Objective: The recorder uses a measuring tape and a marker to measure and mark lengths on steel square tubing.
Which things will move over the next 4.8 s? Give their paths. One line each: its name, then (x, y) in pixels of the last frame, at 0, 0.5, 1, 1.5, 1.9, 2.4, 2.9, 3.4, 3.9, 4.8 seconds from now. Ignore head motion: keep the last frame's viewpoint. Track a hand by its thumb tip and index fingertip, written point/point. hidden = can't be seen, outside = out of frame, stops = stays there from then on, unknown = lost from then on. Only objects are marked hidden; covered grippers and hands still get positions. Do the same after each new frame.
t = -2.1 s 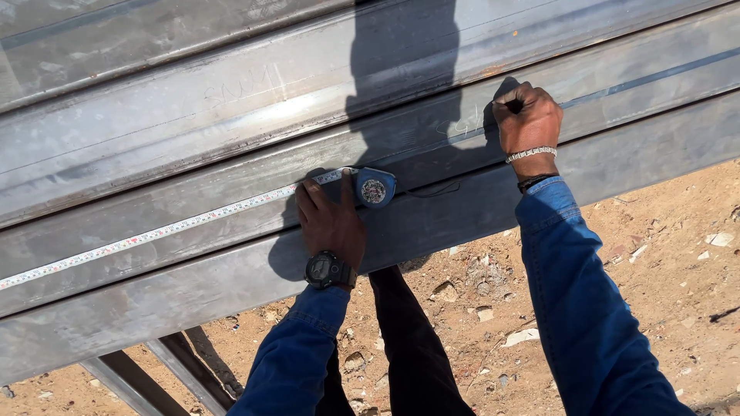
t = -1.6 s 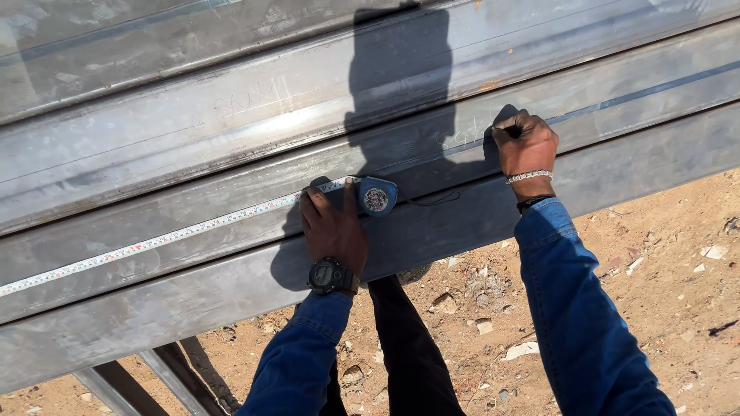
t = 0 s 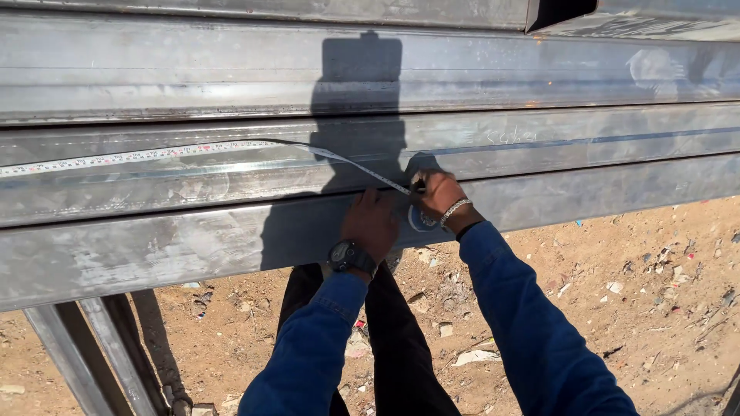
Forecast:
blue tape measure: (423, 216) (427, 325) (443, 282) (415, 244) (417, 243) (408, 233) (403, 234) (401, 233) stops
left hand: (395, 219)/(396, 198) (326, 308)/(331, 288) (309, 264)/(320, 266) (305, 245)/(314, 250) (286, 239)/(292, 244) (285, 227)/(290, 235) (284, 227)/(292, 234) (283, 227)/(289, 236) (283, 229)/(294, 243) (393, 244)/(378, 218)
right hand: (418, 196)/(425, 182) (402, 308)/(401, 306) (416, 269)/(418, 265) (399, 237)/(408, 232) (399, 229)/(411, 224) (394, 218)/(407, 216) (393, 216)/(402, 212) stops

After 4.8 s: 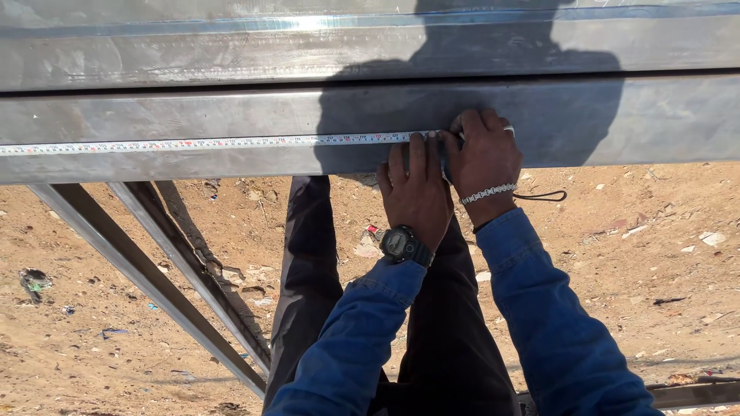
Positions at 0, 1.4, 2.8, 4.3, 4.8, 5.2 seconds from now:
blue tape measure: (450, 156) (402, 135) (486, 140) (481, 126) (474, 128) (465, 125)
small marker: hidden hidden (595, 100) (643, 80) (630, 73) (604, 80)
left hand: (442, 172)/(428, 133) (412, 163)/(396, 155) (467, 138)/(452, 112) (471, 148)/(459, 92) (454, 138)/(448, 94) (449, 144)/(443, 97)
right hand: (443, 133)/(458, 132) (346, 132)/(334, 111) (576, 96)/(582, 98) (628, 74)/(627, 68) (621, 71)/(628, 69) (605, 78)/(610, 76)

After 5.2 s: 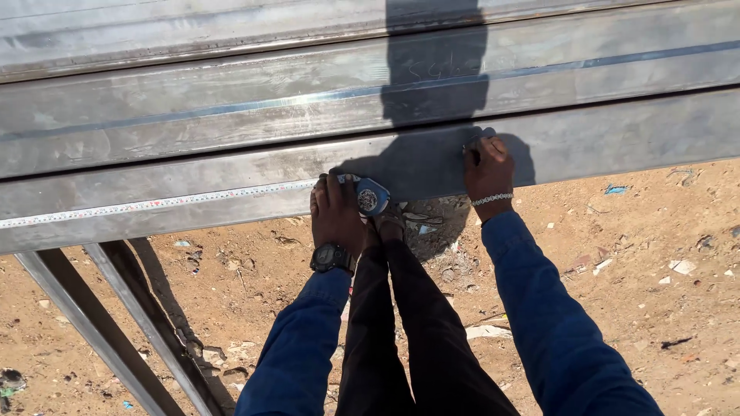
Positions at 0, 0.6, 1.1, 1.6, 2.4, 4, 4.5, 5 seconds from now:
blue tape measure: (370, 196) (371, 193) (366, 194) (368, 191) (363, 187) (353, 168) (347, 189) (334, 193)
small marker: (473, 151) (498, 144) (502, 166) hidden hidden hidden hidden hidden
left hand: (360, 214)/(347, 177) (359, 211)/(347, 172) (351, 207)/(343, 170) (350, 205)/(341, 170) (354, 198)/(334, 166) (337, 176)/(319, 149) (330, 192)/(323, 171) (318, 197)/(308, 172)
right hand: (473, 150)/(476, 148) (497, 139)/(502, 137) (492, 166)/(498, 164) (432, 204)/(427, 185) (434, 264)/(429, 263) unknown

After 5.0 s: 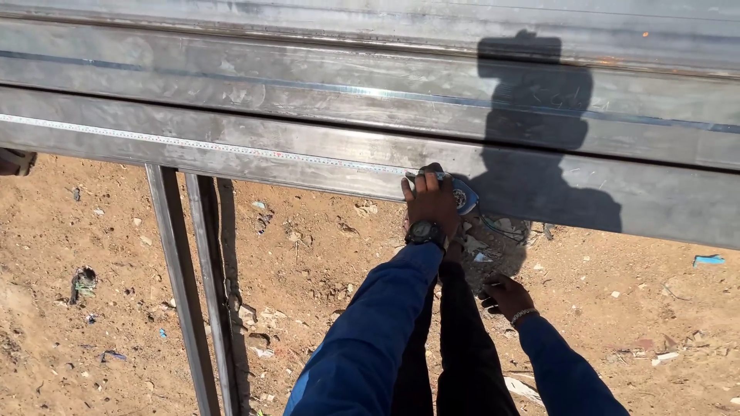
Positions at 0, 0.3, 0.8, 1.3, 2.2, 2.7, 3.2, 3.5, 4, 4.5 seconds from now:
blue tape measure: (464, 196) (465, 196) (470, 194) (452, 193) (425, 196) (425, 198) (427, 205) (431, 206) (422, 194) (461, 174)
left hand: (449, 197)/(444, 173) (456, 194)/(448, 172) (462, 203)/(451, 171) (441, 191)/(437, 175) (410, 200)/(417, 178) (407, 200)/(413, 177) (411, 206)/(416, 184) (420, 215)/(415, 184) (425, 198)/(415, 187) (475, 171)/(465, 167)
right hand: (487, 285)/(484, 284) (484, 285)/(481, 283) (480, 281)/(478, 281) (487, 273)/(486, 274) (509, 263)/(505, 261) (509, 262)/(507, 259) (504, 260)/(502, 257) (509, 262)/(510, 262) (487, 209)/(478, 203) (278, 140)/(300, 134)

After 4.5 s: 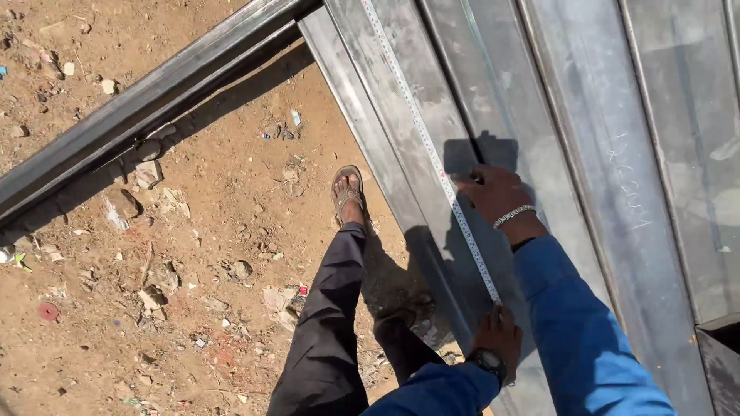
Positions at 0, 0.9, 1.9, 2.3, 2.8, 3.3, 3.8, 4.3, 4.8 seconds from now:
blue tape measure: (504, 320) (435, 174) (454, 247) (438, 234) (414, 214) (387, 153) (467, 228) (478, 256) (470, 246)
left hand: (518, 333)/(512, 319) (346, 229)/(336, 214) outside outside (315, 61)/outside (263, 44)/(315, 64) (307, 48)/(300, 40) (308, 85)/(300, 85) (299, 71)/(291, 72)
right hand: (459, 177)/(472, 187) (460, 167)/(468, 170) (448, 234)/(454, 238) (450, 217)/(457, 222) (411, 170)/(422, 182) (343, 146)/(354, 154) (323, 164)/(333, 171) (317, 158)/(326, 166) (321, 161)/(332, 163)

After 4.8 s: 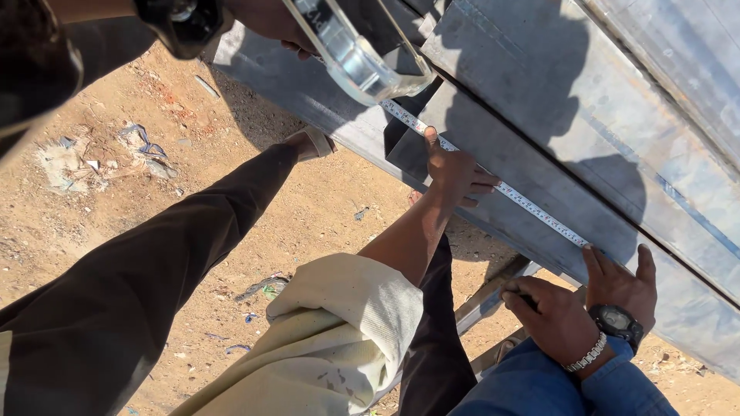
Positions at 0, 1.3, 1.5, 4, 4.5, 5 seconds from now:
blue tape measure: (610, 266) hidden hidden hidden hidden (411, 278)
small marker: (523, 299) (520, 216) (465, 119) hidden (704, 376) (707, 332)
left hand: (323, 132)/(315, 137) (342, 145)/(333, 148) (340, 152)/(332, 153) unknown
right hand: (505, 299)/(507, 289) (510, 216)/(492, 208) (480, 124)/(461, 115) (552, 395)/(547, 386) (704, 373)/(704, 370) (704, 329)/(708, 329)

